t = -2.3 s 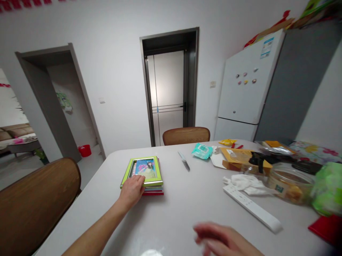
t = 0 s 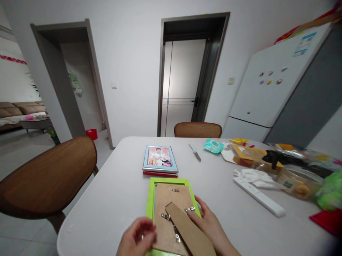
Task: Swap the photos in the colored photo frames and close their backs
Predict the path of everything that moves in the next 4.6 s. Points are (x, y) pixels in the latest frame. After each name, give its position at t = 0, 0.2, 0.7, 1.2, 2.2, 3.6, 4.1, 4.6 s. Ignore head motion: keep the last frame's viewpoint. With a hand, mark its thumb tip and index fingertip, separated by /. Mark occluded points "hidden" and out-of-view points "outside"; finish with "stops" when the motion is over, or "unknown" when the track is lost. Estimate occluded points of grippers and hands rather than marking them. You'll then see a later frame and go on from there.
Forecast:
green photo frame: (172, 217) (169, 215) (170, 214) (172, 215) (179, 214) (174, 210) (171, 209) (171, 209)
brown backing board with stand: (173, 217) (170, 213) (171, 210) (173, 209) (142, 208) (173, 208) stops
left hand: (153, 218)/(152, 212) (146, 179)/(141, 168) (152, 170)/(146, 163) (160, 212)/(151, 193) (132, 205)/(127, 199) (159, 214)/(159, 197) (165, 218)/(168, 207) (164, 215)/(166, 206)
right hand: (189, 207)/(193, 194) (185, 204)/(189, 191) (185, 201)/(188, 190) (190, 207)/(188, 196) (158, 234)/(152, 214) (203, 232)/(185, 215) (190, 239)/(182, 212) (190, 235)/(182, 214)

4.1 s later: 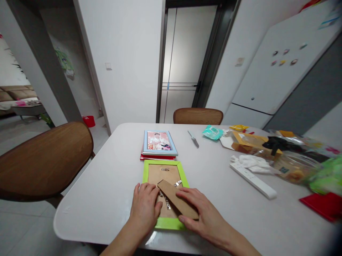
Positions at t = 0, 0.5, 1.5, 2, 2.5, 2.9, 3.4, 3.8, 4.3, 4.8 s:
green photo frame: (166, 193) (166, 193) (169, 195) (178, 194) (184, 195) (178, 195) (177, 195) (178, 195) (183, 197) (177, 198)
brown backing board with stand: (166, 191) (166, 191) (108, 194) (114, 190) (123, 185) (111, 191) (109, 195) (109, 194) (105, 195) (105, 195)
cream paper insert with couple picture: hidden hidden (168, 191) (172, 189) (180, 192) (177, 194) (177, 194) (177, 194) (171, 189) (129, 198)
left hand: (159, 201)/(163, 191) (159, 198)/(161, 190) (94, 190)/(91, 182) unknown
right hand: (183, 220)/(176, 196) (183, 217)/(176, 198) (188, 189)/(186, 173) (197, 189)/(193, 174) (197, 193)/(189, 180) (193, 187)/(191, 180) (191, 187)/(192, 178) (194, 188)/(189, 178) (190, 181)/(183, 169) (193, 187)/(192, 177)

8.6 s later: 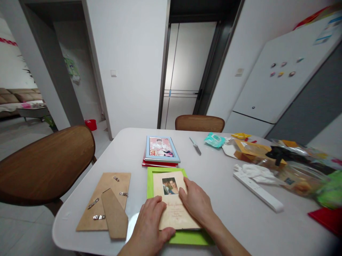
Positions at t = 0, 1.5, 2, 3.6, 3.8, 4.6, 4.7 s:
brown backing board with stand: (106, 201) (106, 201) (106, 201) (108, 203) (107, 206) (169, 200) (168, 200)
left hand: (171, 233)/(168, 208) (169, 230)/(171, 213) (168, 230)/(169, 217) (90, 245)/(93, 219) (94, 241)/(96, 214) (165, 225)/(166, 213) (166, 229)/(166, 215)
right hand: (183, 187)/(182, 179) (179, 197)/(178, 184) (180, 200)/(178, 188) (108, 229)/(109, 205) (114, 231)/(113, 205) (183, 221)/(173, 209) (183, 222)/(174, 209)

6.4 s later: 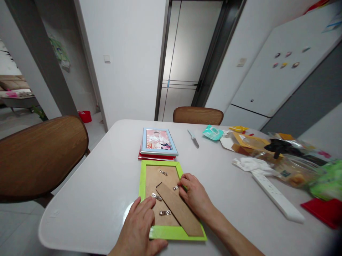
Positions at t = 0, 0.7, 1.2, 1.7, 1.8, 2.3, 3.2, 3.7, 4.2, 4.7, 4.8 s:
left hand: (161, 243)/(158, 227) (162, 243)/(157, 228) (161, 242)/(157, 229) (159, 245)/(157, 228) (161, 246)/(156, 228) (162, 246)/(157, 227) (164, 249)/(158, 228) (164, 246)/(158, 229) stops
right hand: (181, 186)/(177, 188) (182, 189)/(179, 191) (182, 190)/(180, 193) (170, 177)/(169, 179) (167, 172)/(166, 175) (159, 167)/(160, 171) (162, 164)/(163, 167) (156, 207)/(156, 206) (148, 198)/(146, 200) (151, 191)/(149, 193) (151, 192)/(149, 191)

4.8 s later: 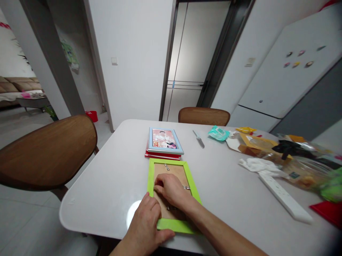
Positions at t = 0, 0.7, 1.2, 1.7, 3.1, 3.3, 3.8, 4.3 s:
green photo frame: (174, 194) (172, 193) (173, 193) (174, 193) (238, 196) (230, 190) (234, 183) (235, 185)
brown backing board with stand: (173, 191) (172, 190) (172, 190) (172, 190) (219, 193) hidden hidden hidden
photo of a girl in a gown: hidden hidden hidden hidden hidden (231, 188) (234, 182) (235, 183)
white power strip: (285, 198) (285, 198) (285, 198) (285, 198) (285, 198) (285, 198) (285, 198) (297, 194)
left hand: (171, 233)/(164, 220) (172, 236)/(165, 219) (172, 236)/(164, 220) (172, 233)/(164, 219) outside/(206, 217) (233, 215)/(201, 176) (214, 201)/(215, 188) (189, 179)/(188, 167)
right hand: (159, 186)/(156, 185) (158, 185)/(156, 186) (168, 197)/(165, 201) (173, 211)/(172, 215) unknown

